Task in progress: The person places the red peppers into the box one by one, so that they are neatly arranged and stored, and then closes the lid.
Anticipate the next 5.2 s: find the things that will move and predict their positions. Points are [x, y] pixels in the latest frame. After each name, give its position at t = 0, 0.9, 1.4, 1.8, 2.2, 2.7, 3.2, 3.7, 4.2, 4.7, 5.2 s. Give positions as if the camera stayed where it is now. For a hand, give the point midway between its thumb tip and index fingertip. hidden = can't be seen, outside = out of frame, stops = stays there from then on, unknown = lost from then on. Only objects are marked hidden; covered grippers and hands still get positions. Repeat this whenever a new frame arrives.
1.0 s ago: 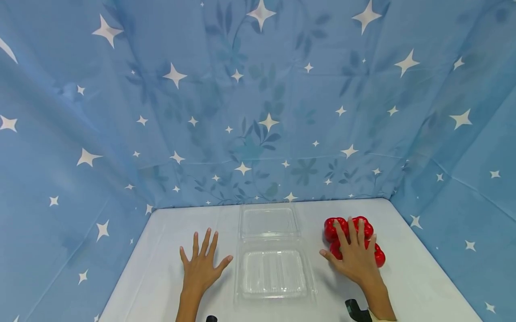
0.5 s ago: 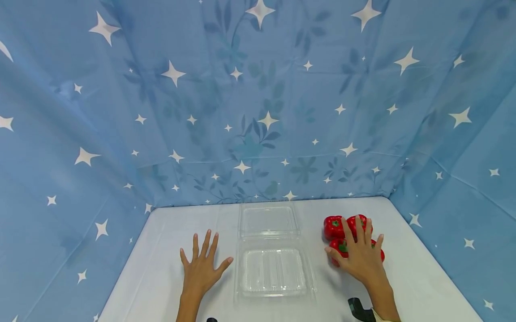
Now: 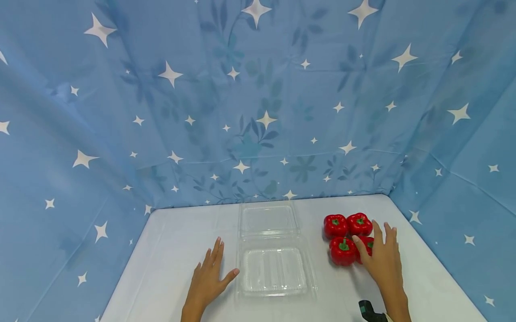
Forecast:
red bell pepper: [369, 250] [370, 250] [370, 250] [370, 250] [370, 250] [376, 249] [382, 237] [345, 228] [324, 231] [310, 235] [296, 242]
left hand: [233, 256] [246, 274] [247, 274] stops
right hand: [370, 232] [376, 248] [377, 248] [377, 248] [377, 248] [388, 250] [391, 238] [355, 232] [333, 236] [317, 237] [299, 238]

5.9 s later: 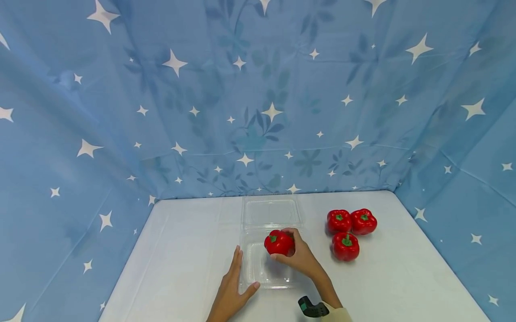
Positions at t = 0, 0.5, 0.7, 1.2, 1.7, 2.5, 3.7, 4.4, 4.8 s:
red bell pepper: [279, 243] [270, 248] [267, 248] [264, 248] stops
right hand: [282, 244] [271, 249] [269, 248] [266, 246] [270, 246] [269, 245] [270, 245] [275, 244] [283, 239]

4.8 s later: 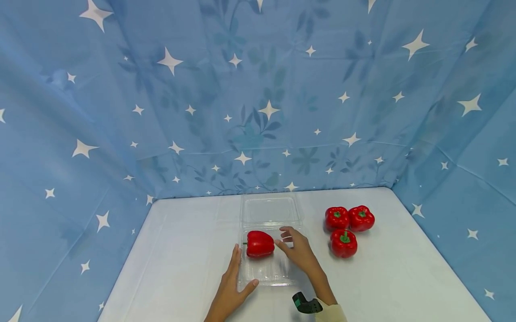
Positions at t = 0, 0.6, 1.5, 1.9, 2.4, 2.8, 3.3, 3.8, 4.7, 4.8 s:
red bell pepper: [343, 243] [343, 243] [343, 243] [344, 243] [344, 242] [344, 242] [346, 245] [346, 243] [335, 236] [333, 236]
right hand: [282, 237] [310, 223] [352, 235] [349, 239] [349, 242] [348, 244] [349, 244] [350, 240] [342, 235] [341, 235]

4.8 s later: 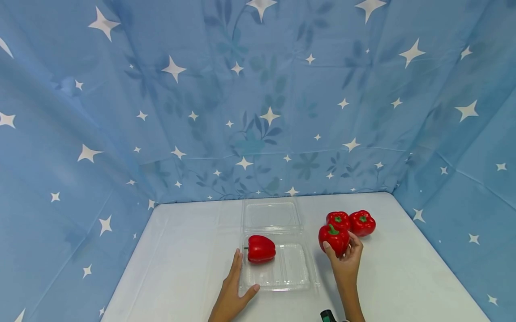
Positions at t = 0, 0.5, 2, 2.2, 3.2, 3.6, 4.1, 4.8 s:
red bell pepper: [334, 240] [318, 238] [307, 237] [306, 237] [294, 246] stops
right hand: [342, 239] [325, 237] [312, 238] [310, 239] [296, 245] stops

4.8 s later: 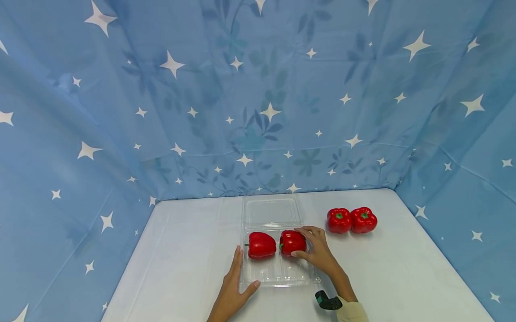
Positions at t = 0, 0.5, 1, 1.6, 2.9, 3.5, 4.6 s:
right hand: [298, 243] [298, 243] [298, 243] [299, 242] [371, 223] [376, 222] [378, 223]

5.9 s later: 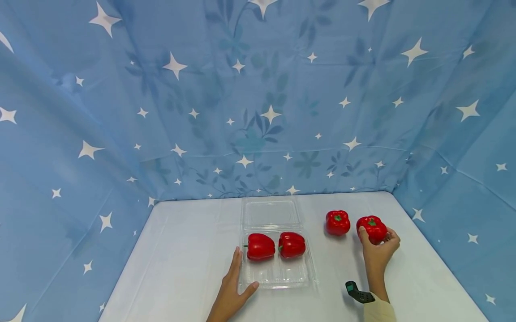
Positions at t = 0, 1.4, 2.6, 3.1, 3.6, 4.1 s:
red bell pepper: [372, 230] [350, 229] [289, 255] [272, 264] [264, 267] [262, 268]
right hand: [381, 228] [360, 228] [292, 254] [272, 263] [264, 266] [263, 269]

